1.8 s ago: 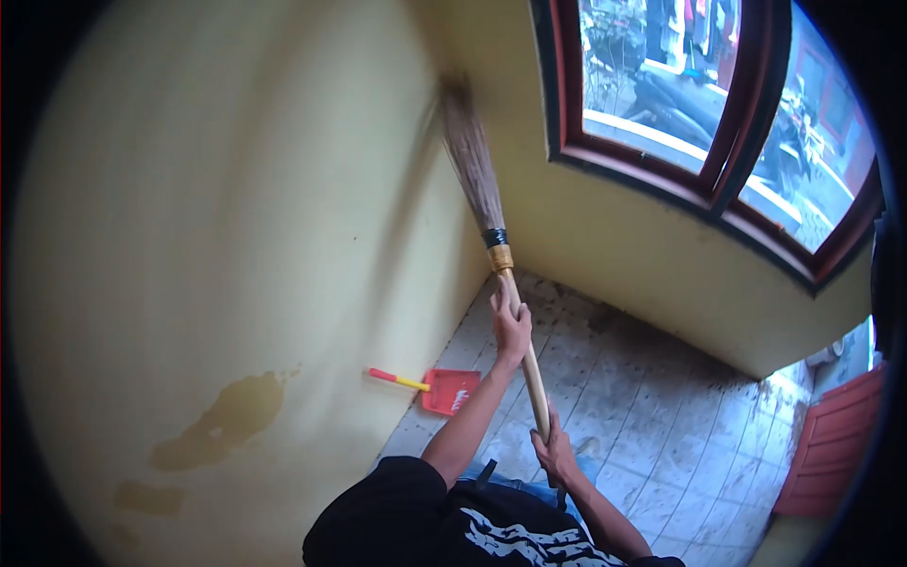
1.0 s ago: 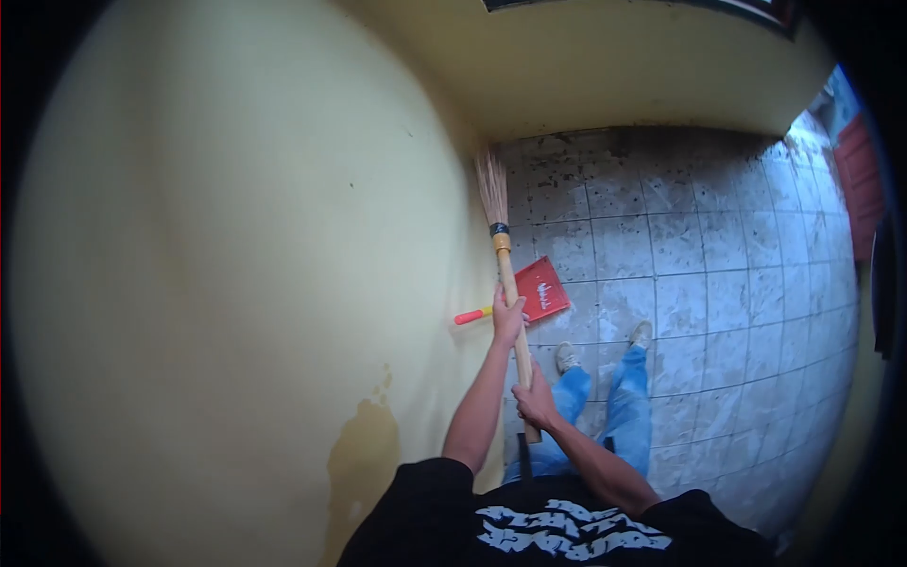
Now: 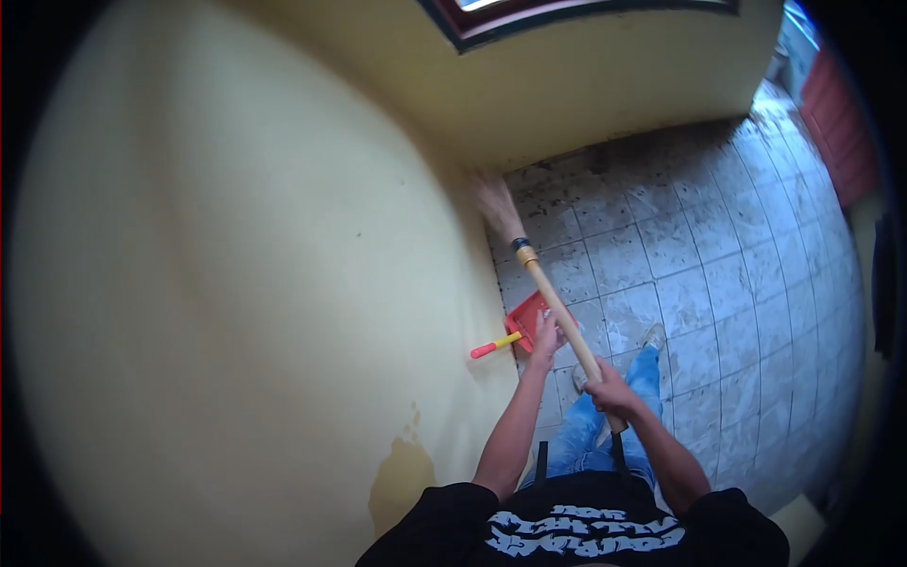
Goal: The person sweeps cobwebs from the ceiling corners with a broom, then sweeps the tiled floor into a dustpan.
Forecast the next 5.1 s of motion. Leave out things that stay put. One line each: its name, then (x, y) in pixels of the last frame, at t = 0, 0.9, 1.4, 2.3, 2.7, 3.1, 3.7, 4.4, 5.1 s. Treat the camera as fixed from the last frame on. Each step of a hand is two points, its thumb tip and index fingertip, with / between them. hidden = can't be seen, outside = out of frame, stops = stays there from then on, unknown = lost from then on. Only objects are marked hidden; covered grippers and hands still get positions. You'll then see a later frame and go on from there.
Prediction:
stick broom with wooden handle: (534, 269) (534, 280) (461, 269) (517, 385) (422, 448) (537, 400) (480, 373) (573, 319) (527, 271)
left hand: (552, 311)/(539, 308) (541, 355)/(549, 349) (503, 310)/(497, 308) (530, 407)/(530, 406) (462, 478)/(442, 460) (540, 420)/(529, 410) (499, 394)/(496, 398) (542, 352)/(551, 349) (566, 287)/(583, 283)
right hand: (589, 384)/(584, 356) (584, 378)/(583, 366) (530, 453)/(546, 397) (537, 526)/(558, 481) (499, 556)/(507, 524) (530, 521)/(552, 483) (507, 490)/(520, 448) (628, 397)/(629, 354) (584, 297)/(581, 301)

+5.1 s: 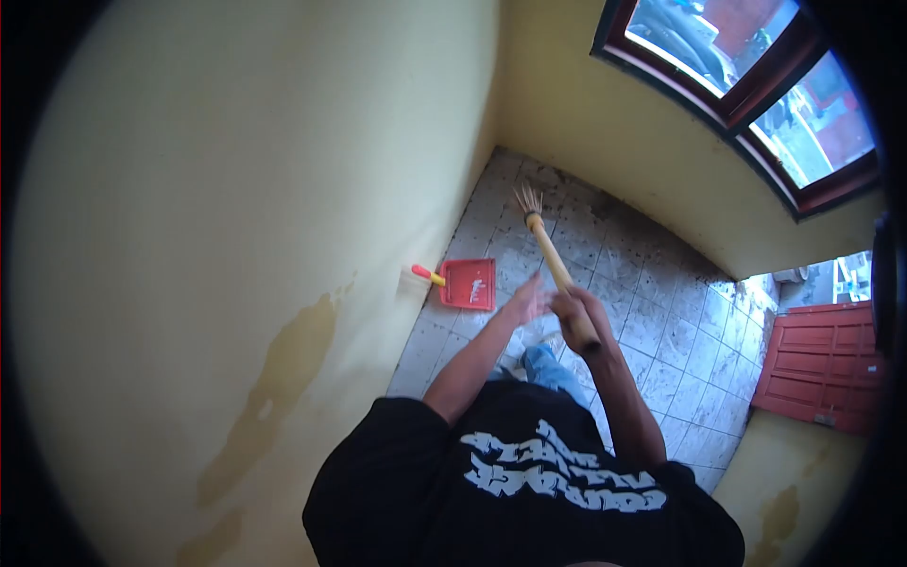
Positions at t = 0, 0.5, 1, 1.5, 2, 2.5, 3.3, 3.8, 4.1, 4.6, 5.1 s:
stick broom with wooden handle: (540, 237) (544, 198) (614, 222) (601, 190) (627, 156) (662, 177) (610, 117) (643, 199) (673, 160) (621, 220) (669, 164)
left hand: (537, 272)/(548, 279) (499, 282)/(506, 277) (585, 245)/(590, 254) (599, 212)/(600, 222) (624, 165)/(624, 175) (670, 163)/(668, 171) (610, 112)/(592, 120) (639, 196)/(618, 201) (695, 152)/(663, 146) (615, 212)/(593, 215) (676, 162)/(649, 149)
right hand: (566, 287)/(561, 288) (542, 244)/(540, 236) (634, 290)/(622, 271) (655, 257)/(642, 237) (740, 239)/(726, 203) (731, 317)/(734, 314) (675, 255)/(679, 264) (717, 304)/(719, 307) (702, 302)/(705, 306) (693, 332)/(694, 338) (695, 326)/(699, 331)

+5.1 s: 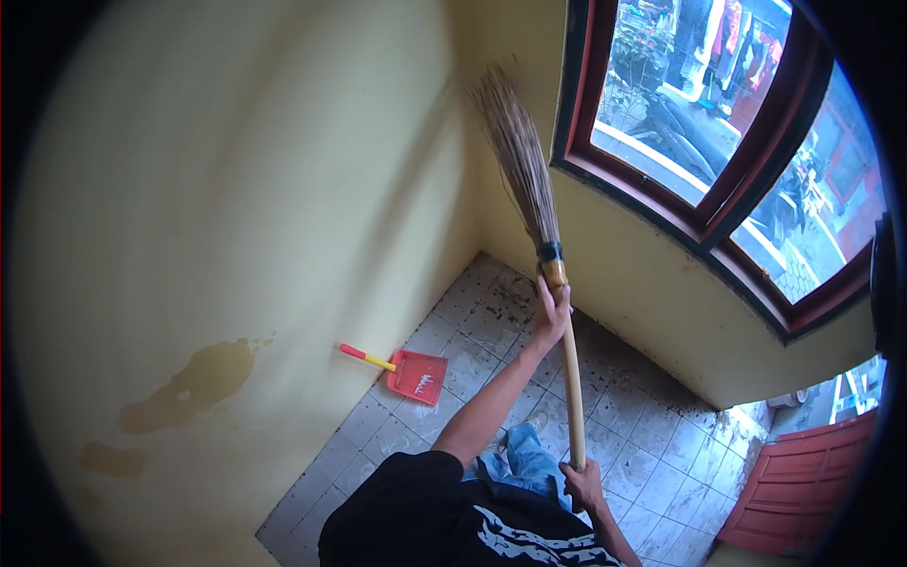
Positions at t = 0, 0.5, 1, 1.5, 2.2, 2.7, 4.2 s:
stick broom with wooden handle: (558, 289) (553, 373) (606, 349) (659, 450) (667, 477) (675, 449) (633, 392)
left hand: (567, 287)/(545, 271) (568, 374)/(560, 373) (616, 351)/(605, 348) (669, 448)/(652, 428) (679, 483)/(671, 459) (668, 456)/(670, 425) (647, 397)/(640, 377)
right hand: (562, 466)/(568, 472) (564, 492)/(566, 498) (627, 529)/(645, 514) outside outside outside (470, 543)/(515, 538)

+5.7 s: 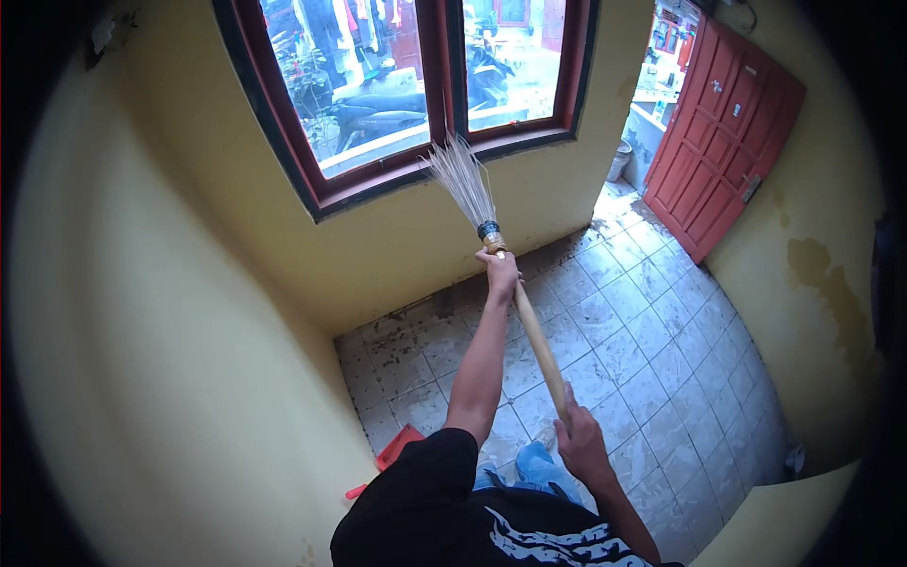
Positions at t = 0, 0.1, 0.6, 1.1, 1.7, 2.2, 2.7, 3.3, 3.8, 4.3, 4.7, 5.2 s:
stick broom with wooden handle: (499, 255) (503, 255) (508, 249) (561, 332) (558, 306) (461, 312) (501, 275) (626, 221) (562, 232) (502, 287) (529, 286) (612, 223)
left hand: (510, 253)/(491, 248) (512, 252)/(494, 248) (520, 246)/(512, 244) (572, 325)/(555, 321) (577, 314)/(550, 294) (475, 300)/(466, 304) (515, 268)/(496, 272) (642, 231)/(625, 229) (569, 240)/(568, 247) (511, 289)/(515, 296) (539, 292)/(543, 299) (615, 230)/(617, 239)
right hand: (560, 426)/(574, 386) (550, 422)/(566, 382) (558, 427)/(572, 378) (604, 492)/(621, 452) (575, 467)/(591, 440) (560, 442)/(562, 400) (624, 415)/(625, 369) (652, 330)/(664, 309) (652, 334)/(647, 296) (655, 383)/(637, 345) (657, 394)/(648, 350) (658, 361)/(671, 319)

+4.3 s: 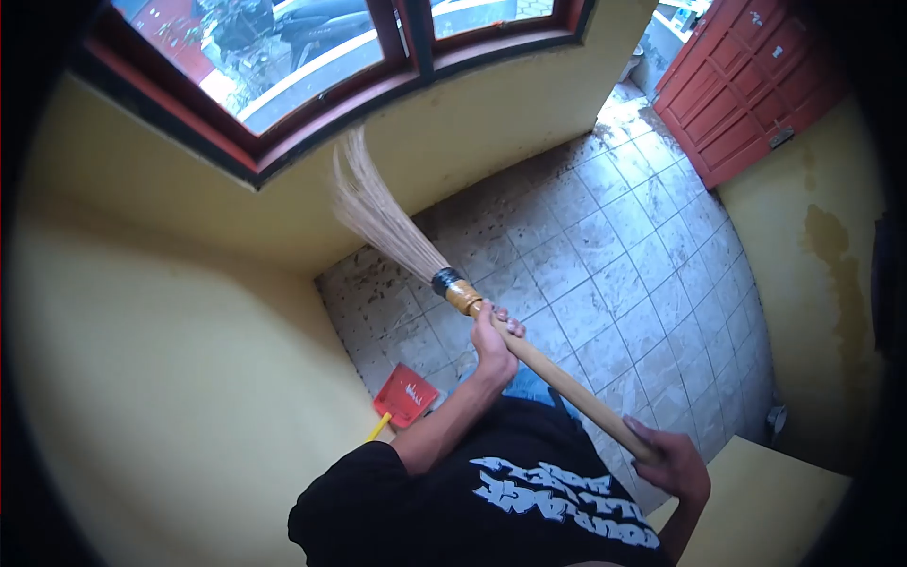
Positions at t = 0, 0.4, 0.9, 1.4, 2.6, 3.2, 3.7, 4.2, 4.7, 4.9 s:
stick broom with wooden handle: (478, 309) (514, 305) (639, 209) (629, 174) (670, 193) (676, 264) (671, 216) (631, 217) (642, 201) (656, 243)
left hand: (491, 296)/(497, 304) (530, 291)/(534, 298) (639, 202)/(639, 213) (615, 168)/(625, 179) (632, 166)/(650, 178) (637, 239)/(653, 244) (674, 222)/(657, 217) (618, 214)/(606, 215) (628, 193)/(622, 195) (652, 228)/(640, 232)
right hand: (642, 466)/(636, 420) (636, 491)/(645, 438) (656, 425)/(686, 381) (733, 345)/(735, 298) (747, 359)/(756, 317) (760, 397)/(765, 360) (731, 349)/(732, 320) (706, 339)/(705, 305) (716, 334)/(716, 299) (718, 368)/(724, 334)

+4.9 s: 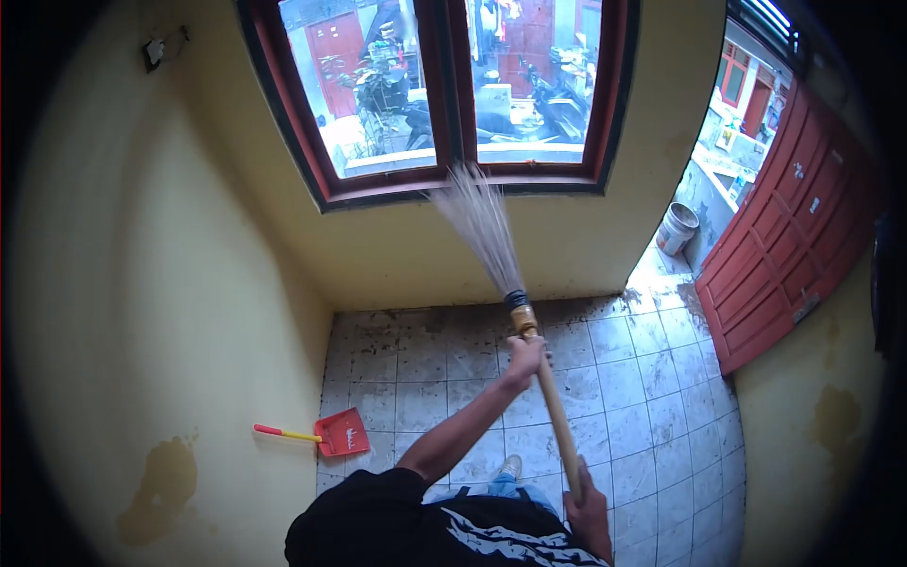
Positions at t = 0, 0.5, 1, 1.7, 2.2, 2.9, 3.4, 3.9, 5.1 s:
stick broom with wooden handle: (529, 335) (508, 334) (457, 309) (458, 334) (456, 329) (582, 320) (634, 338) (601, 345) (497, 301)
left hand: (542, 330)/(533, 333) (520, 332)/(520, 342) (465, 307)/(481, 313) (490, 361)/(466, 335) (486, 351)/(466, 322) (497, 420)/(506, 415) (561, 394)/(565, 397) (576, 361)/(584, 375) (498, 309)/(501, 312)
right hand: (568, 490)/(586, 453) (546, 488)/(564, 451) (513, 502)/(529, 458) (470, 497)/(490, 456) (467, 492)/(491, 451) (567, 461)/(591, 427) (607, 475)/(629, 447) (603, 468)/(610, 441) (587, 322)/(576, 306)

